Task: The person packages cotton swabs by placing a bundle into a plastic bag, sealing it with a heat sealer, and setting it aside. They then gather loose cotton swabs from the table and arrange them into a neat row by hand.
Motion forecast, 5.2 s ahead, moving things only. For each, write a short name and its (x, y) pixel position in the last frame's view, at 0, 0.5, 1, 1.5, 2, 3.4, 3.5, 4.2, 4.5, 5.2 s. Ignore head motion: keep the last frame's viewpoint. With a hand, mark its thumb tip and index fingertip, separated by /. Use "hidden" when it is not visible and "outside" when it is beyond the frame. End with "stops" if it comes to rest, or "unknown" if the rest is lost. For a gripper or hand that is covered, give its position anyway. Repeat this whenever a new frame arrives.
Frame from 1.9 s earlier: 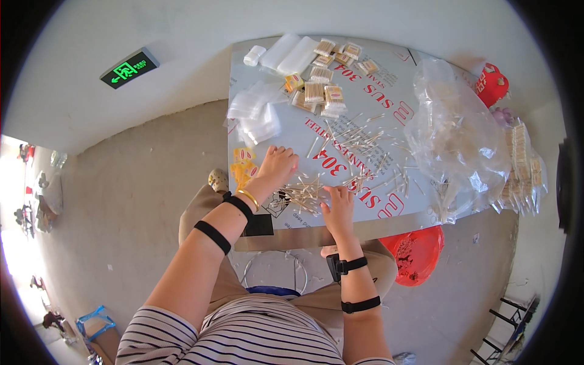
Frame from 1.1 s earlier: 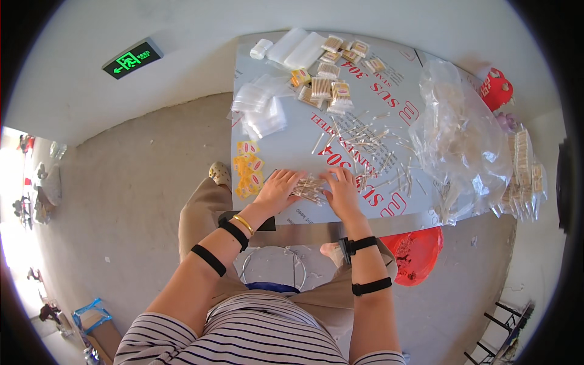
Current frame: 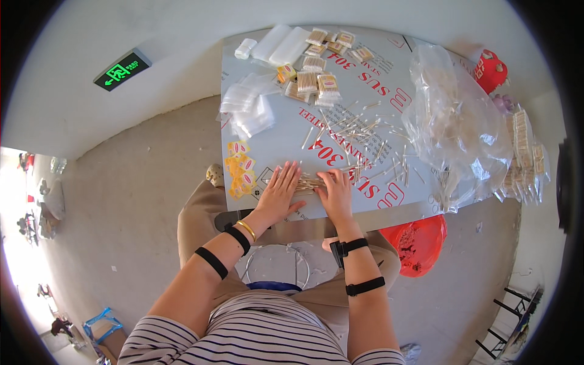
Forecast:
bunch of wooden cotton swabs: (308, 183) (308, 186) (304, 186) (303, 187) (301, 187) (296, 188) (296, 188) (305, 186) (309, 185) (311, 180)
left hand: (305, 204)/(298, 168) (315, 202)/(303, 164) (304, 215)/(299, 180) (305, 202)/(301, 173) (299, 198)/(297, 171) (275, 217)/(267, 194) (273, 216)/(267, 196) (298, 204)/(296, 191) (311, 202)/(303, 170) (313, 197)/(303, 161)
right hand: (317, 192)/(320, 174) (311, 204)/(324, 174) (302, 199)/(316, 170) (304, 205)/(316, 175) (307, 200)/(316, 174) (306, 207)/(319, 179) (306, 206)/(319, 179) (315, 202)/(329, 179) (318, 202)/(329, 179) (319, 197)/(329, 174)

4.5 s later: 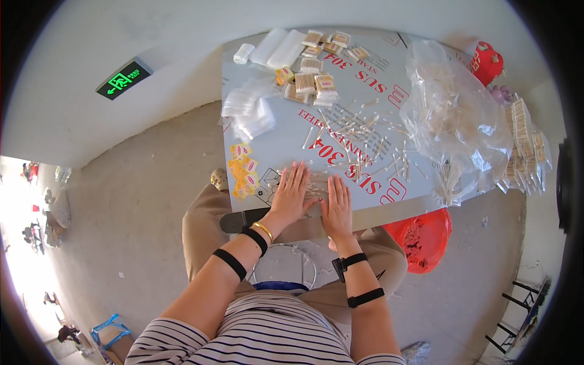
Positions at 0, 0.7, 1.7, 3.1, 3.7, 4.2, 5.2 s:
bunch of wooden cotton swabs: (313, 184) (314, 179) (302, 187) (305, 196) (306, 192) (310, 189) (305, 192)
left hand: (315, 201)/(306, 170) (317, 196)/(306, 161) (308, 205)/(305, 175) (299, 188)/(306, 163) (302, 206)/(300, 172) (307, 207)/(305, 174) (303, 230)/(306, 200)
right hand: (322, 201)/(332, 178) (323, 196)/(332, 172) (304, 199)/(313, 176) (323, 217)/(329, 191) (310, 215)/(325, 186) (307, 209)/(321, 176) unknown

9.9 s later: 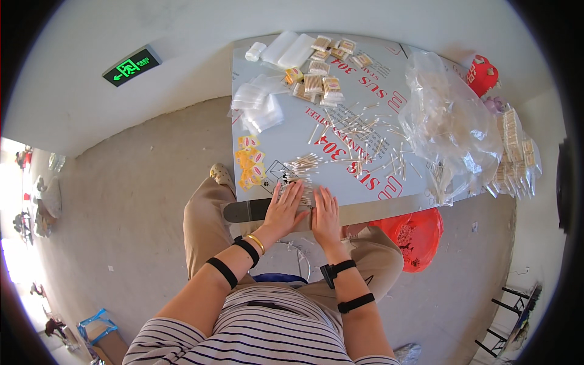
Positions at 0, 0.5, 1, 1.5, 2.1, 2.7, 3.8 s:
left hand: (306, 213)/(301, 186) (308, 210)/(302, 180) (301, 175)/(297, 151) (290, 170)/(297, 151) (310, 181)/(305, 153) (310, 182)/(307, 152) (298, 183)/(290, 153)
right hand: (315, 209)/(316, 191) (319, 202)/(323, 182) (324, 171)/(315, 151) (318, 169)/(314, 159) (327, 176)/(327, 165) (326, 188)/(326, 180) (313, 171)/(314, 166)

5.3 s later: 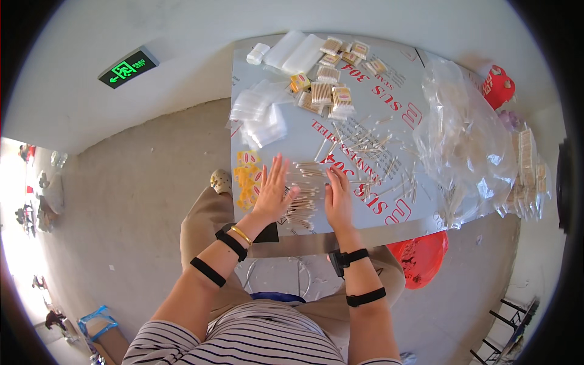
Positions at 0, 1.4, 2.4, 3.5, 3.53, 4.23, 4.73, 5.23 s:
left hand: (303, 194)/(294, 164) (310, 150)/(309, 145) (310, 163)/(309, 162) (323, 159)/(318, 146) (322, 158)/(318, 147) (320, 146)/(318, 142) (312, 156)/(311, 152) (309, 170)/(313, 167)
right hand: (330, 187)/(330, 173) (356, 153)/(357, 148) (350, 159)/(354, 148) (350, 161)/(351, 153) (350, 161)/(352, 155) (343, 152)/(346, 147) (347, 154)/(350, 141) (325, 151)/(326, 147)

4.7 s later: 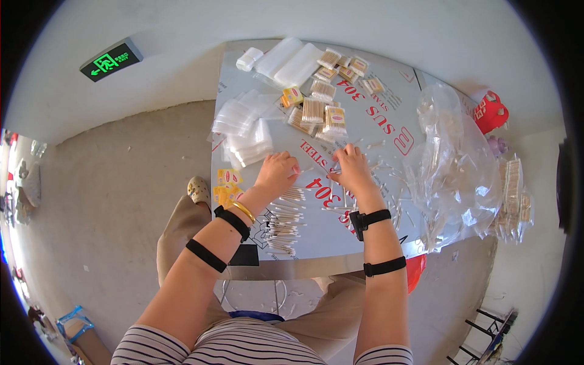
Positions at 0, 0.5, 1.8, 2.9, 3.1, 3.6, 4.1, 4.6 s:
left hand: (294, 175)/(294, 171) (291, 190)/(295, 187) (296, 205)/(295, 174) unknown
right hand: (331, 175)/(335, 161) (308, 170)/(310, 167) (317, 175)/(317, 174) (337, 189)/(341, 186) (341, 209)/(345, 202) (342, 187)/(346, 185) (309, 171)/(308, 166) (330, 195)/(331, 182)

